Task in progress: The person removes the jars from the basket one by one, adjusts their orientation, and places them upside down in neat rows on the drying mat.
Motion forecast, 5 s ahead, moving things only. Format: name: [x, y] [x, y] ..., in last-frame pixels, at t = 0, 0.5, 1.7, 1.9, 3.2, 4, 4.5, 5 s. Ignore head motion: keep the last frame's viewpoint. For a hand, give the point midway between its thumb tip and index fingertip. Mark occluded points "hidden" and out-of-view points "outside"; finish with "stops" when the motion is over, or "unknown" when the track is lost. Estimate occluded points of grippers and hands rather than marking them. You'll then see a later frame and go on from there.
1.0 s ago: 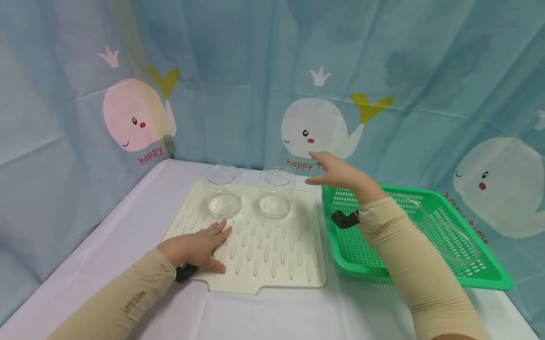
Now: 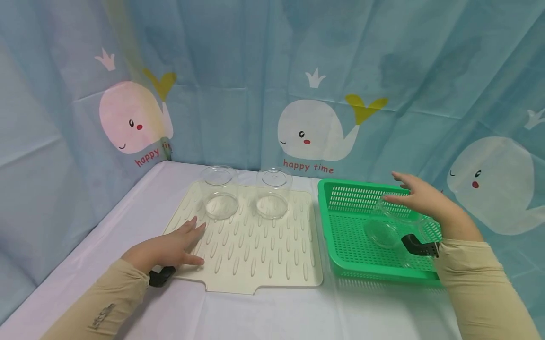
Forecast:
clear plastic jar: [391, 221] [391, 220] [355, 213] [350, 211] [348, 203] [351, 189] [327, 183] [282, 198]
right hand: [385, 185] [398, 206] [360, 197] [357, 194] [347, 191] [350, 179] [324, 180] [282, 199]

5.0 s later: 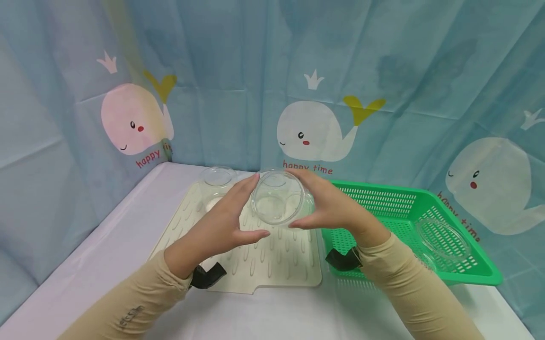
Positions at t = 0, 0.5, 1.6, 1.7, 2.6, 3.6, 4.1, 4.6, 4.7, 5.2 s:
clear plastic jar: [279, 196] [268, 213] [277, 197] [277, 194] [273, 194] [280, 190] [288, 187] stops
left hand: [257, 205] [265, 214] [245, 198] [242, 195] [239, 192] [223, 189] [206, 193] [192, 205] [193, 210] [192, 228]
right hand: [280, 199] [269, 215] [302, 184] [303, 182] [302, 185] [311, 180] stops

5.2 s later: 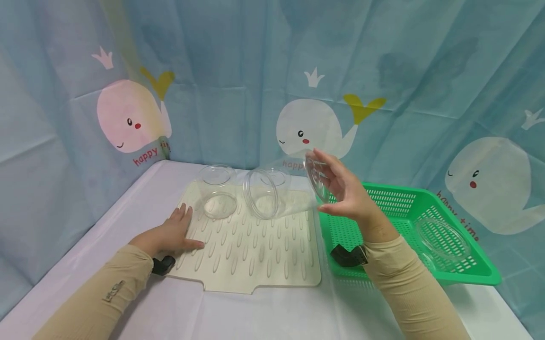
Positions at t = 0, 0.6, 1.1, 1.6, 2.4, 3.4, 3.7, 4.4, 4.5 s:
clear plastic jar: [285, 187] [257, 183] [228, 203] [219, 226] [213, 228] stops
right hand: [312, 177] [275, 178] [237, 197] [221, 215] [212, 215] [222, 196] [260, 174] [379, 192] [397, 202]

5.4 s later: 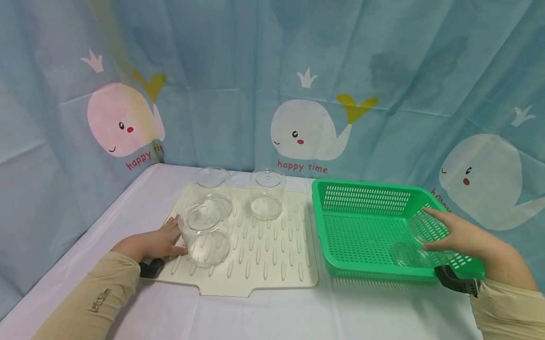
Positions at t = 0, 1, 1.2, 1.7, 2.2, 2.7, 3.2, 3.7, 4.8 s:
clear plastic jar: [422, 242] [356, 231] [350, 227] [347, 224] [346, 225] [345, 221] [348, 217] [349, 214] [331, 185]
left hand: [179, 239] [180, 239] [180, 239] [180, 239] [180, 238] [180, 239] [181, 238] [175, 233] [181, 178]
right hand: [418, 227] [360, 218] [352, 213] [349, 203] [348, 213] [347, 212] [346, 208] [345, 204] [327, 185]

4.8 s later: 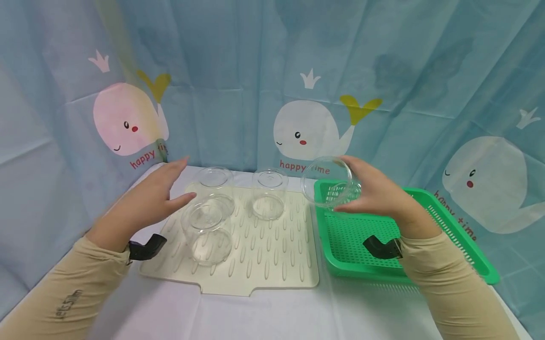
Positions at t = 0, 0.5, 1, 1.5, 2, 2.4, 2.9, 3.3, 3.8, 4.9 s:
clear plastic jar: [332, 185] [294, 193] [278, 205] [273, 212] [271, 203] [284, 198] [285, 187] [290, 190] [293, 194] [298, 189]
left hand: [184, 177] [245, 192] [272, 208] [276, 214] [272, 209] [259, 199] [247, 188] [254, 189] [259, 194] [255, 195]
right hand: [329, 185] [297, 194] [283, 208] [279, 214] [282, 207] [305, 186] [319, 183] [315, 185] [321, 187] [327, 183]

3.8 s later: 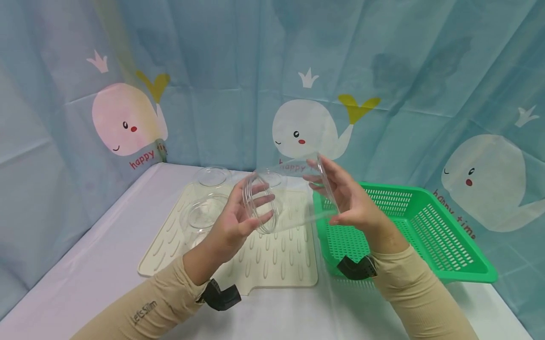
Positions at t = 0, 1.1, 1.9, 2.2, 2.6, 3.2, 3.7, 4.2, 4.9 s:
clear plastic jar: [290, 193] [295, 188] [306, 182] [309, 179] [311, 180] [311, 177] [311, 180] [292, 185] [269, 208]
left hand: [256, 193] [252, 194] [189, 178] [171, 180] [169, 199] [177, 226] [177, 236] stops
right hand: [318, 186] [323, 181] [329, 176] [331, 174] [331, 174] [329, 172] [326, 174] [304, 171] [268, 191]

